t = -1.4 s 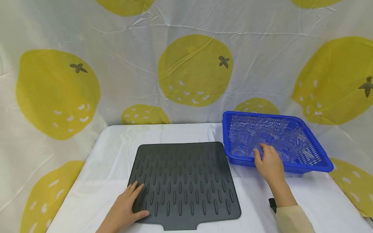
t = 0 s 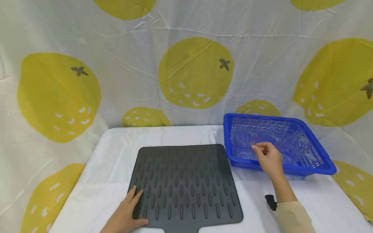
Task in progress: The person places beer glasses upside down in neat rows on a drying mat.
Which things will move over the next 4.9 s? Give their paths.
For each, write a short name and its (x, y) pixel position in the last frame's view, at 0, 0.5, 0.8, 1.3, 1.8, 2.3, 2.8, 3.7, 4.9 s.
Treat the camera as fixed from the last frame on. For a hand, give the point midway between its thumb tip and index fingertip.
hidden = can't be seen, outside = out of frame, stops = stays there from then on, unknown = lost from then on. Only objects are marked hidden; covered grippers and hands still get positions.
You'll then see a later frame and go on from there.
clear beer glass with handle: (245, 144) (248, 138) (243, 138) (224, 140) (212, 143) (203, 146) (191, 150) (183, 156) (180, 161)
left hand: (150, 208) (150, 207) (150, 207) (150, 207) (150, 207) (149, 207) (149, 207) (149, 206) (180, 160)
right hand: (259, 147) (273, 139) (271, 138) (249, 141) (235, 143) (225, 144) (212, 147) (205, 152) (203, 155)

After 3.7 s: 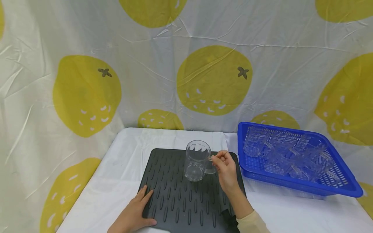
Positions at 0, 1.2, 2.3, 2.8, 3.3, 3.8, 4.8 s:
clear beer glass with handle: (196, 161) (192, 165) (188, 181) (184, 179) (180, 176) (171, 172) (163, 156)
left hand: (159, 207) (193, 164) (192, 162) (186, 161) (185, 166) (176, 158) (166, 147)
right hand: (219, 158) (217, 160) (207, 176) (207, 160) (196, 161) (186, 160) (176, 148)

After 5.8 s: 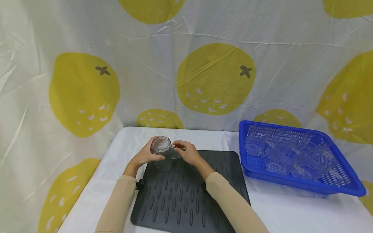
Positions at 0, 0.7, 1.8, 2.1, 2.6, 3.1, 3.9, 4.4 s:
left hand: (166, 148) (153, 172) (167, 203) unknown
right hand: (177, 147) (200, 144) (313, 160) (322, 164) (311, 166) (299, 168) (303, 164) (309, 160)

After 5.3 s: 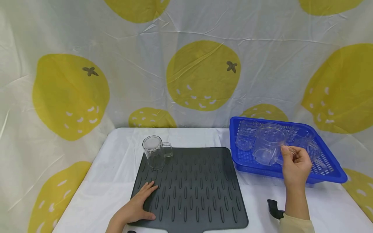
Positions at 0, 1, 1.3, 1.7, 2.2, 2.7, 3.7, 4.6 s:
clear beer glass with handle: (268, 145) (247, 142) (241, 142) (228, 142) (216, 145) (205, 148) (197, 153) (195, 154)
left hand: (161, 201) (161, 200) (161, 201) (161, 201) (161, 200) (161, 200) (162, 201) (189, 165)

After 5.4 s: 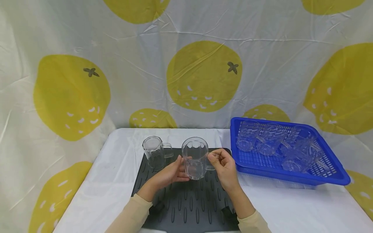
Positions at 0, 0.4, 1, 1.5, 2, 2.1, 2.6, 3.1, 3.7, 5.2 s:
clear beer glass with handle: (195, 158) (193, 162) (192, 179) (193, 179) (190, 176) (190, 175) (187, 169) (185, 167) (186, 156) (185, 153)
left hand: (191, 158) (194, 157) (198, 160) (197, 160) (193, 161) (193, 161) (191, 161) (189, 160) (190, 150) (190, 145)
right hand: (213, 157) (212, 162) (209, 171) (212, 168) (221, 156) (221, 154) (210, 153) (202, 161) (202, 152) (200, 148)

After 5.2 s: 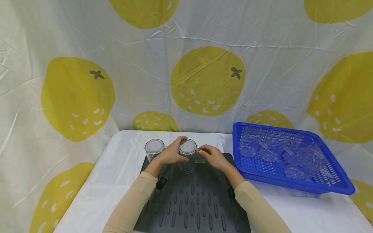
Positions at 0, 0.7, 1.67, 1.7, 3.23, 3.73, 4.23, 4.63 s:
left hand: (192, 149) (190, 145) (161, 173) (161, 175) (166, 203) unknown
right hand: (202, 152) (204, 150) (227, 150) (228, 149) (337, 148) (339, 154) (335, 155) (333, 157)

